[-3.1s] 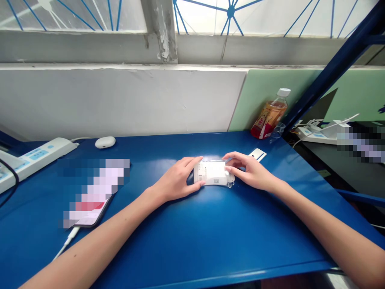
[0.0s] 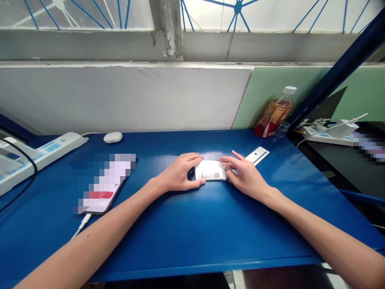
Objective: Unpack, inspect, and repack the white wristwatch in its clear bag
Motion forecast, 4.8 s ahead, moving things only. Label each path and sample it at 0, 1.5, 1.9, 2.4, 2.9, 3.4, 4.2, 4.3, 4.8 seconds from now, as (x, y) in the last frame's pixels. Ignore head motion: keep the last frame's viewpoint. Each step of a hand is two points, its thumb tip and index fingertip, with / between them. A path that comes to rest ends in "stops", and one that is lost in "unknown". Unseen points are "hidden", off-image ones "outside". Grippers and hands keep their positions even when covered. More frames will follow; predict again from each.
clear plastic bag with white insert and round tag: (212, 170) (207, 168) (206, 165) (205, 167) (205, 164) (205, 168) (201, 163) stops
white wristwatch: hidden hidden (223, 165) (227, 167) (228, 162) (253, 147) (243, 141) (236, 138) (223, 137)
left hand: (204, 182)/(208, 163) (204, 178)/(208, 162) (203, 177)/(204, 160) (203, 179)/(204, 159) (204, 175)/(202, 160) (204, 180)/(204, 159) (249, 172)/(249, 183) (246, 165)/(249, 181) (228, 157)/(241, 171)
right hand: (229, 167)/(218, 163) (224, 177)/(218, 168) (230, 168)/(224, 164) (227, 175)/(221, 161) (230, 169)/(224, 161) (255, 136)/(250, 147) (246, 135)/(231, 141) (239, 130)/(228, 140) (222, 125)/(204, 130)

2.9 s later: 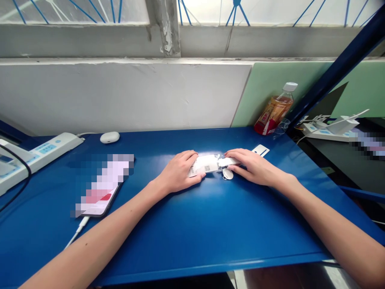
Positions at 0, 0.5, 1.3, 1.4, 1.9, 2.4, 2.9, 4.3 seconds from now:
white wristwatch: (229, 161) (254, 146) (244, 140) (236, 137) (223, 136) (221, 137) (221, 133) (225, 131)
left hand: (204, 175)/(201, 159) (204, 180)/(204, 158) (251, 172)/(250, 183) (247, 165)/(250, 180) (229, 157)/(242, 171) (229, 158)/(240, 168) (225, 156)/(235, 166) (234, 157)/(239, 168)
right hand: (230, 168)/(225, 160) (257, 135)/(251, 146) (247, 134)/(232, 140) (240, 128)/(229, 139) (222, 123)/(204, 129) (225, 122)/(202, 132) (224, 122)/(202, 132) (216, 135)/(206, 127)

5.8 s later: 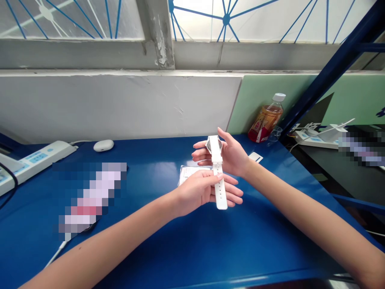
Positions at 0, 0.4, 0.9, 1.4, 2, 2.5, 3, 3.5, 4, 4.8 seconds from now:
clear plastic bag with white insert and round tag: (192, 172) (192, 172) (192, 172) (192, 172) (192, 172) (192, 172) (192, 172) (192, 172) (199, 180) (197, 183)
white wristwatch: (214, 146) (213, 144) (217, 142) (215, 152) (213, 155) (215, 154) (212, 147) (224, 170) (230, 170) (221, 179)
left hand: (227, 174)/(237, 183) (218, 169)/(228, 177) (213, 154)/(221, 154) (227, 165)/(230, 174) (224, 163)/(224, 177) (227, 165)/(227, 178) (217, 158)/(220, 165) (214, 175)/(217, 172) (205, 190)/(206, 169) (207, 191)/(206, 173)
right hand: (216, 130)/(196, 147) (217, 130)/(202, 138) (219, 126)/(212, 139) (216, 127)/(197, 145) (220, 122)/(196, 144) (220, 123)/(196, 145) (215, 129)/(201, 137) (231, 163)/(221, 164) (237, 162)/(231, 166) (225, 173)/(223, 177)

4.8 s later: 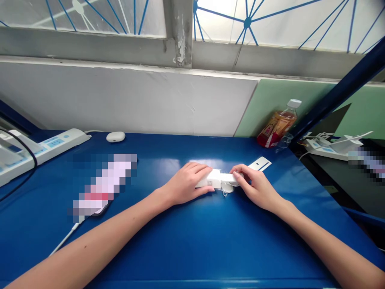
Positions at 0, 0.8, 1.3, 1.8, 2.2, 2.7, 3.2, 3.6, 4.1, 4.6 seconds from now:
right hand: (234, 174)/(231, 177) (235, 187)/(229, 181) (238, 180)/(232, 175) (236, 193)/(224, 165) (243, 180)/(230, 169) (230, 189)/(222, 176) (227, 192)/(220, 178) (226, 192)/(217, 178) (226, 194)/(217, 179) (227, 189)/(217, 178)

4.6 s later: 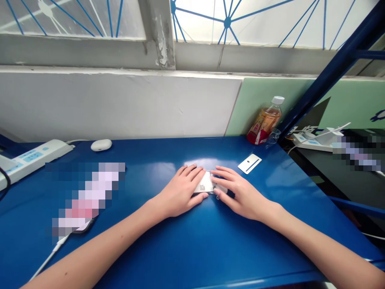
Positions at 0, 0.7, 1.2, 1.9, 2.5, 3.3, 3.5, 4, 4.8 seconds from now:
clear plastic bag with white insert and round tag: (203, 182) (210, 185) (220, 191) (215, 191) (208, 185) (210, 186) (211, 186) (211, 188) (209, 183)
white wristwatch: hidden (216, 183) (218, 178) (213, 179) (206, 174) (209, 176) (210, 177) (209, 177) (216, 180)
left hand: (207, 195)/(208, 172) (202, 200)/(211, 176) (207, 202)/(208, 164) (203, 193)/(204, 172) (197, 187)/(203, 167) (210, 208)/(207, 168) (211, 209)/(208, 170) (209, 207)/(204, 168) (206, 193)/(202, 171)
right hand: (218, 191)/(208, 181) (229, 180)/(228, 181) (226, 167)/(224, 172) (223, 204)/(214, 168) (220, 201)/(214, 166) (222, 205)/(217, 166) (223, 207)/(217, 167) (223, 207)/(215, 167) (225, 183)/(227, 186)

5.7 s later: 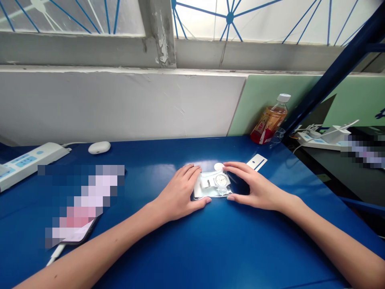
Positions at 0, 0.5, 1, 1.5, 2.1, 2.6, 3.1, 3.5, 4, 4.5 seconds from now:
left hand: (210, 201)/(205, 170) (205, 190)/(211, 175) (204, 189)/(207, 165) (209, 197)/(205, 174) (209, 198)/(207, 173) (210, 199)/(206, 173) (210, 199)/(208, 174) (210, 199)/(209, 176) (209, 199)/(209, 177) (205, 197)/(205, 175)
right hand: (230, 198)/(222, 169) (231, 197)/(221, 174) (232, 176)/(228, 173) (229, 193)/(223, 170) (230, 189)/(223, 172) (230, 188)/(225, 174) (236, 184)/(224, 176) (236, 185)/(223, 178) (237, 183)/(229, 181) (235, 180)/(228, 181)

